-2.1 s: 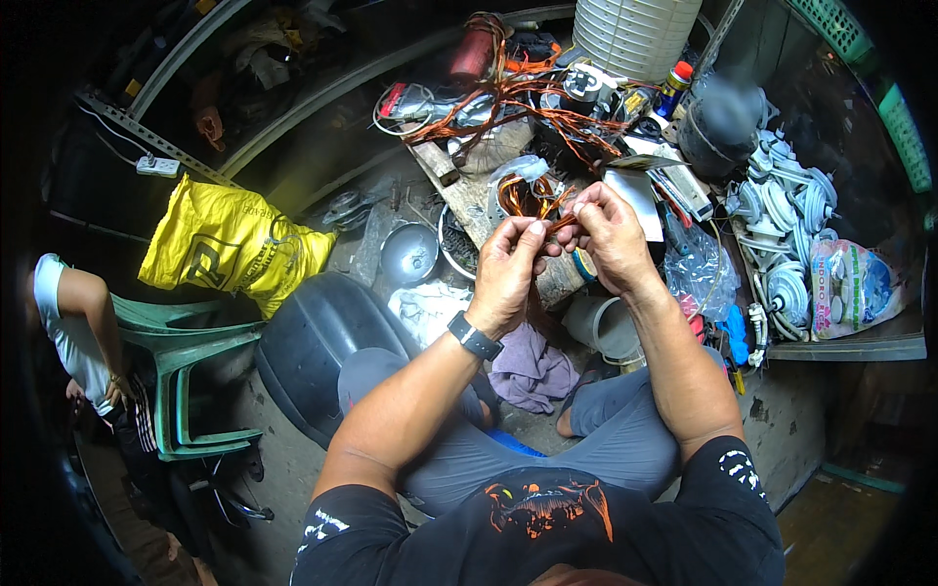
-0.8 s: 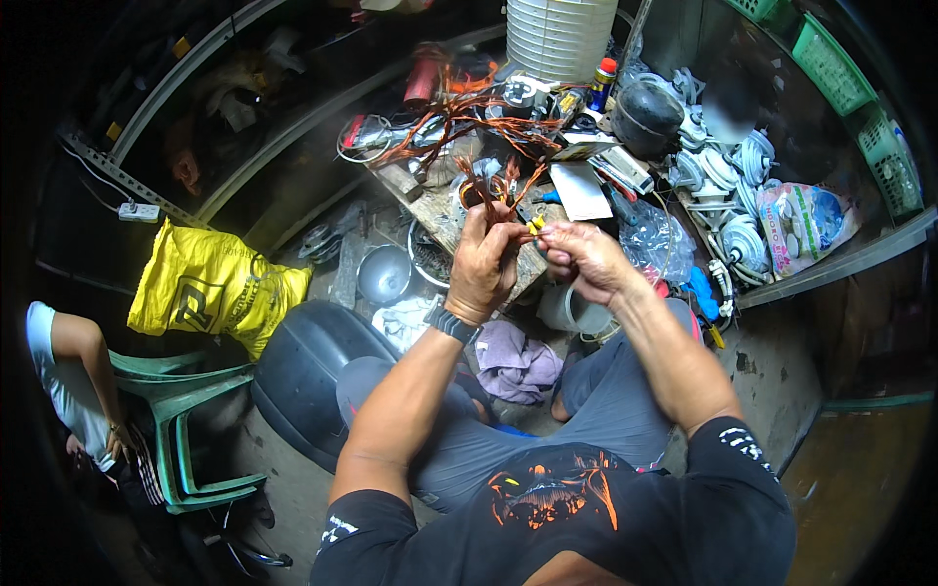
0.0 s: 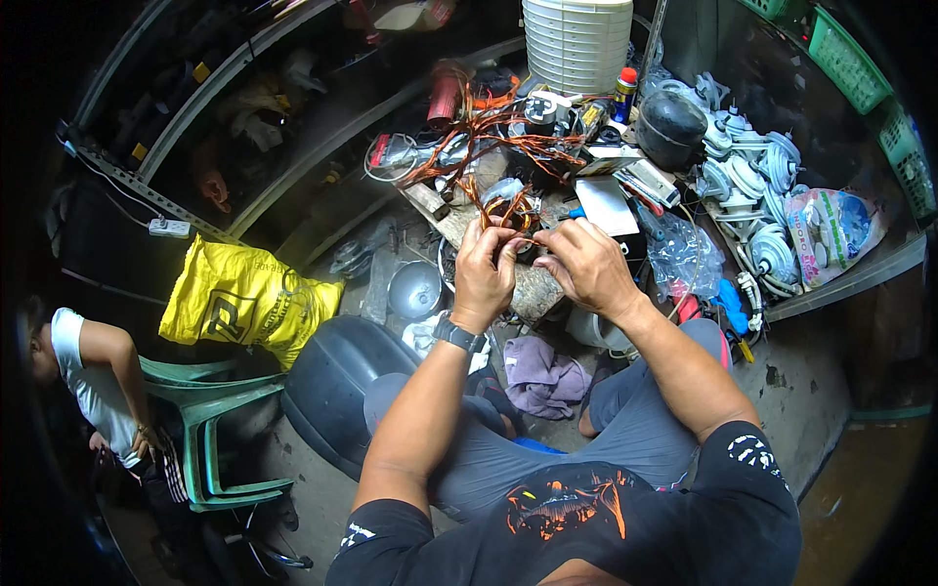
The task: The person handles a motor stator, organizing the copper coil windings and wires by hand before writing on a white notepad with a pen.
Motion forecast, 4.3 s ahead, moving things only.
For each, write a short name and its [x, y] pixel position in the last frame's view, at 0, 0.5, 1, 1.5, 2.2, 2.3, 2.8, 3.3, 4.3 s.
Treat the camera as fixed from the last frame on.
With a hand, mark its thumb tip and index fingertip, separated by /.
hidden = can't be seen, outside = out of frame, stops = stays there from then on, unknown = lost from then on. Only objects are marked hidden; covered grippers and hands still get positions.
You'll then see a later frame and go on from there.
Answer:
bundle of copper wire strands: [506, 231] [513, 235] [522, 253] [501, 248] [518, 256] [525, 255] [536, 257] [531, 261] [529, 264]
left hand: [518, 243]/[517, 237] [515, 240]/[517, 234] [507, 238]/[515, 230] [490, 232]/[492, 217] [510, 237]/[513, 226] [519, 241]/[524, 232] [530, 253]/[537, 246] [524, 239]/[524, 236] [520, 243]/[524, 233]
right hand: [548, 250]/[551, 239] [587, 208]/[558, 229] [564, 227]/[565, 217] [562, 232]/[559, 196] [588, 200]/[568, 205] [562, 221]/[553, 225] [555, 230]/[555, 226] [572, 229]/[562, 225] [554, 242]/[541, 212]

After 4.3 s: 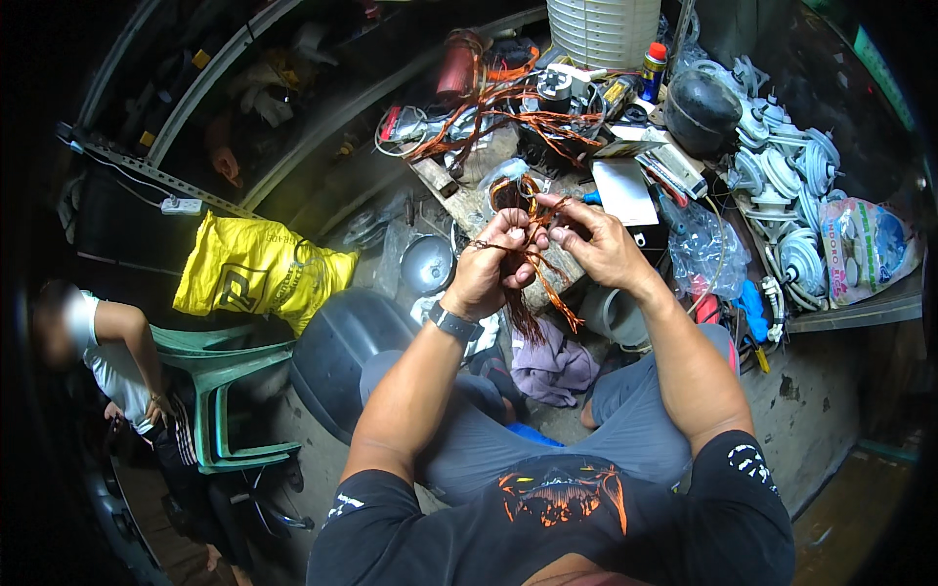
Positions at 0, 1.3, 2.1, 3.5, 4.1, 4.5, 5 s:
bundle of copper wire strands: [528, 255] [522, 249] [522, 247] [539, 274] [534, 274] [523, 260] [485, 241]
left hand: [518, 232]/[525, 220] [521, 229]/[523, 220] [521, 230]/[523, 217] [535, 243]/[550, 254] [531, 242]/[548, 255] [519, 232]/[533, 226] [464, 200]/[490, 193]
right hand: [558, 232]/[546, 198] [582, 214]/[575, 196] [580, 217]/[573, 199] [557, 225]/[557, 210] [557, 225]/[557, 211] [575, 202]/[574, 192] [571, 265]/[572, 253]

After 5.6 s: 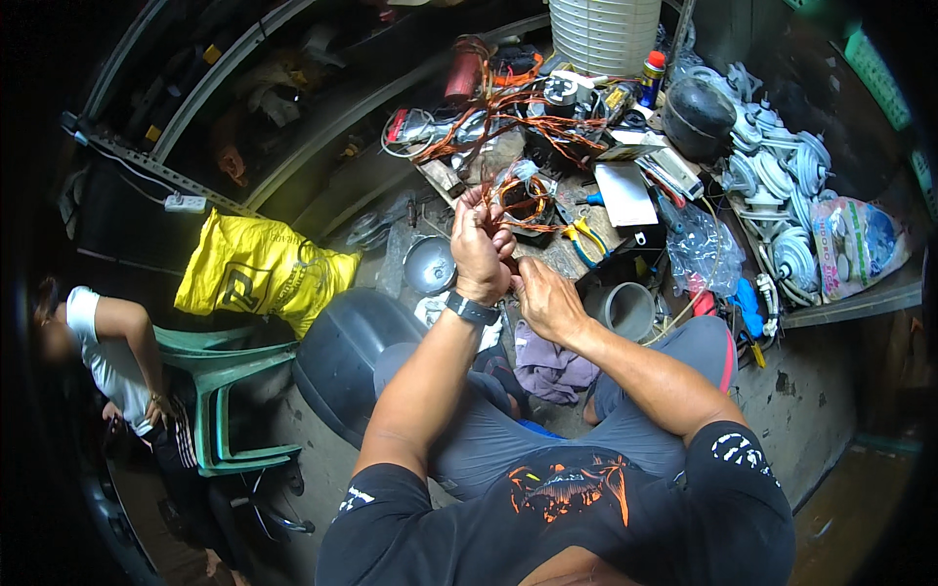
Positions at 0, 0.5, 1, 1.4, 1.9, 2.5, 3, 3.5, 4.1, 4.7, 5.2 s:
bundle of copper wire strands: [495, 231] [447, 212] [437, 234] [482, 118] [489, 109] [487, 128] stops
white notepad: [626, 193] [626, 193] [626, 193] [626, 193] [626, 193] [626, 193] [626, 193] [626, 192] [643, 204] [500, 305] [529, 318]
left hand: [481, 205]/[485, 190] [426, 193]/[439, 180] [430, 217]/[449, 200] [473, 113]/[483, 104] [486, 133]/[487, 126] [481, 138]/[479, 139] [600, 190]/[583, 179] [601, 183]/[593, 171] [620, 206]/[620, 182] [487, 332]/[465, 291] [513, 347]/[497, 309]
right hand: [513, 282]/[525, 275] [503, 268]/[518, 236] [493, 278]/[501, 313] [519, 289]/[519, 284] [526, 305]/[529, 292] [537, 295]/[542, 280] [655, 193]/[658, 190] [678, 161]/[668, 167] [651, 235]/[663, 242] [627, 270]/[628, 264] [658, 186]/[662, 182]

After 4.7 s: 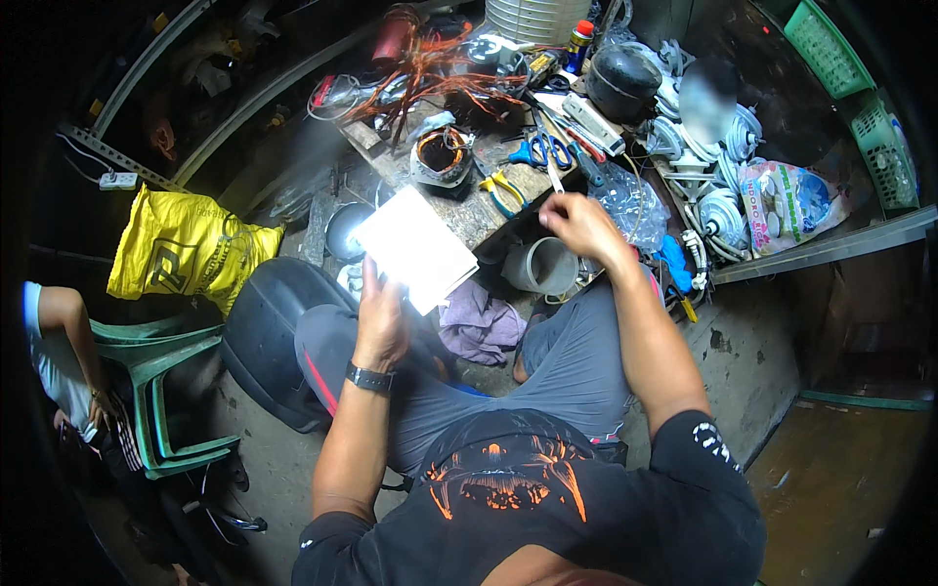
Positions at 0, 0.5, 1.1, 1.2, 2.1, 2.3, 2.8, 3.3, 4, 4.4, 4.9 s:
white notepad: [416, 249] [448, 267] [498, 246] [507, 219] [522, 194] [545, 219] [560, 238] stops
ballpoint pen: hidden hidden hidden hidden [605, 82] [660, 221] [599, 274] [590, 286] stops
left hand: [405, 280]/[382, 242] [432, 298]/[415, 262] [472, 271]/[465, 228] [482, 242]/[474, 201] [506, 222]/[488, 184] [527, 246]/[510, 204] [542, 273]/[532, 222] stops
right hand: [546, 217]/[548, 213] [579, 144]/[584, 141] [597, 124]/[598, 121] [594, 132]/[593, 130] [610, 102]/[622, 98] [666, 178]/[653, 159] [560, 259]/[561, 250] [548, 264]/[554, 255] [551, 264]/[556, 257] [558, 262]/[566, 255] [558, 260]/[564, 254]

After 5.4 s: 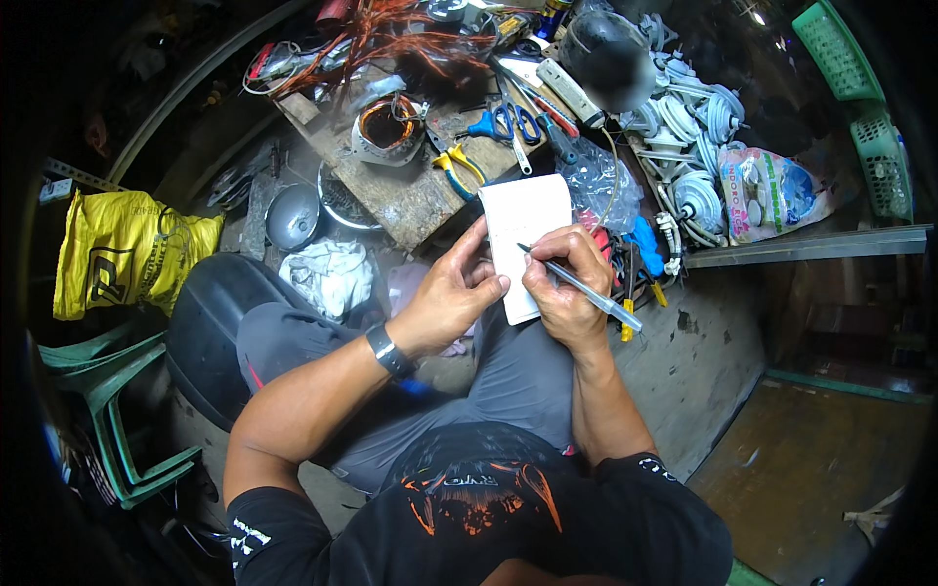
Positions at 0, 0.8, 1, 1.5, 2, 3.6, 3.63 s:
right hand: [535, 259]/[542, 254] [541, 262]/[547, 255] [543, 260]/[552, 252] [545, 260]/[553, 252] [545, 258]/[552, 255] [555, 258]/[564, 254] [557, 259]/[566, 255]

